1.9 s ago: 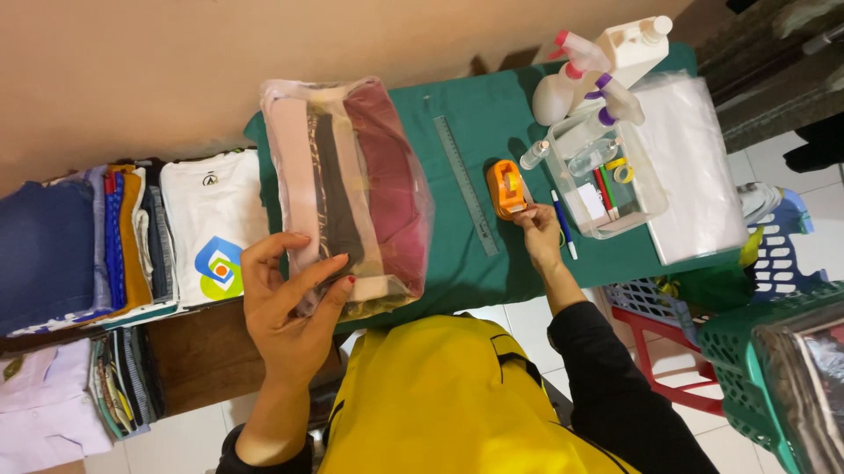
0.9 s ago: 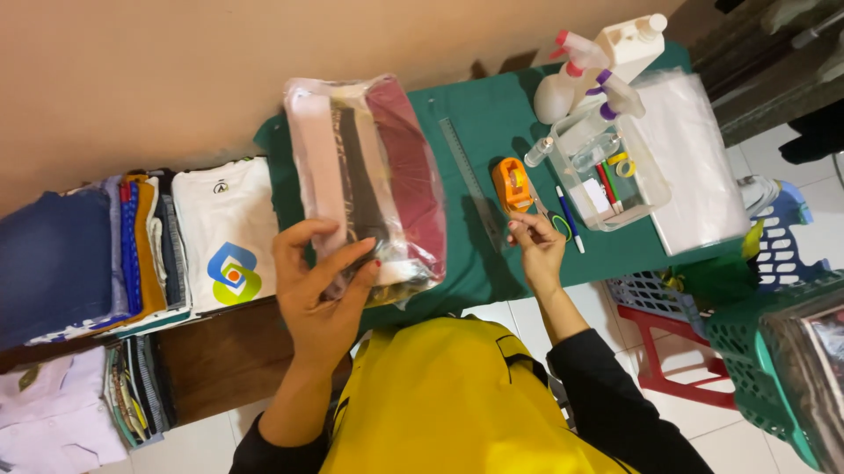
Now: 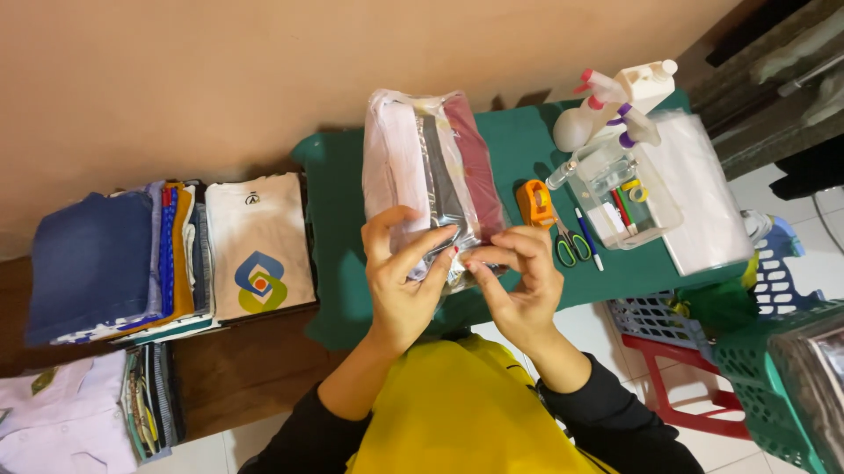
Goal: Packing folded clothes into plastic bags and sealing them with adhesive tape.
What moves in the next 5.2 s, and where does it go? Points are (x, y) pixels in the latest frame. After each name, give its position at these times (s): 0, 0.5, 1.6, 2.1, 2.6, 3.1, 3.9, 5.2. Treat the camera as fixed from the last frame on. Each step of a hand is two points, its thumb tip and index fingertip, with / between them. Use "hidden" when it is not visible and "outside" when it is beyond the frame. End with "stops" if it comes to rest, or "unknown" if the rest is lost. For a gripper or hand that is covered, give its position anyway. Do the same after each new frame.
clear plastic bag of folded clothes: (433, 184) (429, 190) (436, 206) (432, 200) (393, 219) (338, 251) (366, 283) (410, 275)
strip of clear adhesive tape: (460, 258) (456, 251) (462, 229) (445, 223) hidden hidden hidden hidden
left hand: (453, 254)/(449, 230) (450, 256)/(446, 232) (445, 251)/(448, 228) (428, 242)/(432, 221) (346, 217)/(328, 178) (233, 236)/(231, 241) (262, 316)/(267, 329) (347, 273)/(378, 263)
right hand: (470, 259)/(496, 239) (461, 258)/(470, 248) (464, 237)/(471, 221) (442, 239)/(456, 216) (454, 204)/(445, 163) (417, 231)/(425, 201) (446, 216)/(427, 235) (477, 262)/(484, 210)

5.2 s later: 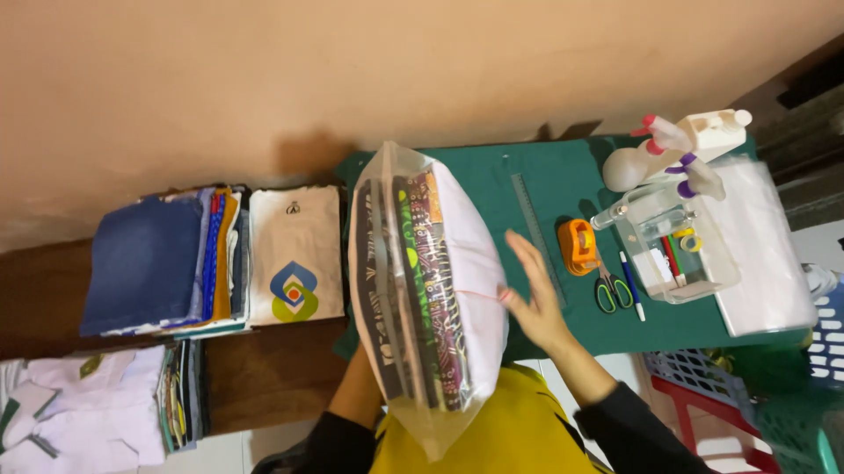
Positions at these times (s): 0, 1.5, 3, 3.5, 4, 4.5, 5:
clear plastic bag of folded clothes: (427, 290) (468, 274) (469, 276) (475, 287) stops
left hand: (366, 284)/(397, 275) (419, 271)/(394, 207) (445, 182)/(448, 174) (442, 174)/(448, 168) (439, 172)/(448, 170) (451, 177)/(453, 179) (454, 176)/(455, 178)
right hand: (499, 291)/(509, 239) (541, 276)/(514, 214) (486, 145)/(477, 136) (478, 171)/(471, 165) (473, 165)/(470, 168) (468, 170)/(467, 171) (468, 178)/(464, 171)

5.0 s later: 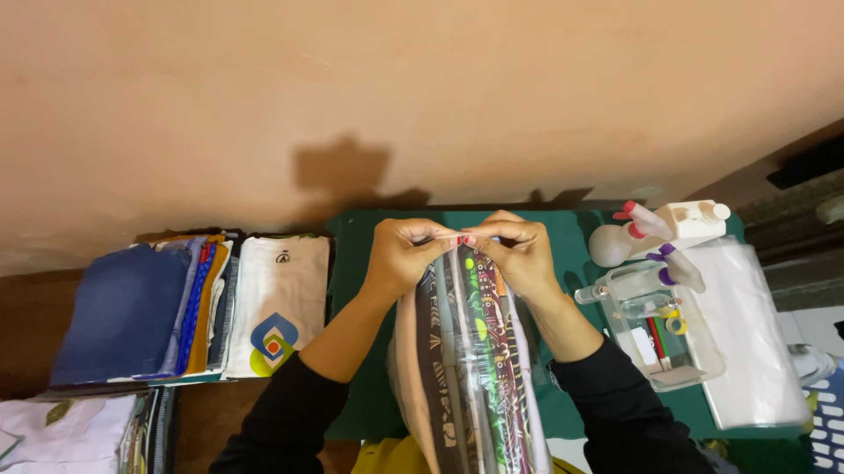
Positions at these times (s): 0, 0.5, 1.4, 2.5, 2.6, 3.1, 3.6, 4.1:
clear plastic bag of folded clothes: (467, 355) (468, 358) (477, 358) (484, 347) stops
left hand: (454, 238)/(456, 238) (437, 248)/(448, 239) (431, 260)/(447, 250) (426, 243)/(446, 236) (431, 239)/(447, 237) stops
right hand: (470, 239)/(466, 231) (486, 253)/(472, 241) (527, 275)/(519, 264) (580, 307)/(577, 312) (581, 307)/(583, 308) (582, 322)/(581, 316) (575, 325)/(574, 327) (575, 313)/(575, 307)

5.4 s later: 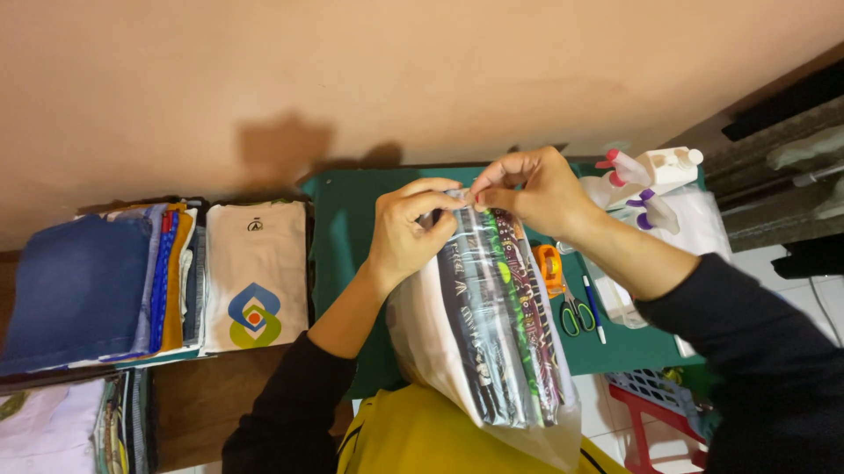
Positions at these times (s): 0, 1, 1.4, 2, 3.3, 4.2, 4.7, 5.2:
clear plastic bag of folded clothes: (483, 316) (476, 317) (481, 317) (488, 318) (481, 308) (479, 333) (484, 339) (493, 341)
left hand: (451, 209)/(459, 200) (449, 214)/(458, 203) (450, 215)/(460, 203) (450, 215)/(460, 206) (517, 442)/(520, 437) (493, 437)/(497, 424) (509, 463)/(520, 449) (512, 461)/(517, 462)
right hand: (483, 197)/(477, 198) (484, 200)/(472, 196) (486, 200)/(474, 202) (515, 215)/(470, 195) (546, 452)/(531, 426) (527, 446)/(523, 438) (537, 448)/(529, 440) (545, 453)/(546, 443)

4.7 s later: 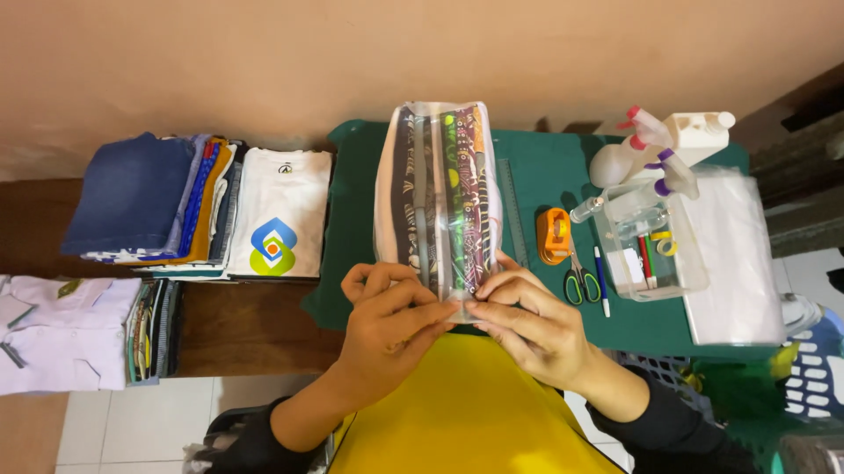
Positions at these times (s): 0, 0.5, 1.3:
left hand: (449, 327)/(457, 304) (452, 325)/(454, 318) (460, 330)/(457, 324)
right hand: (480, 324)/(469, 305) (485, 324)/(484, 307) (490, 327)/(491, 319)

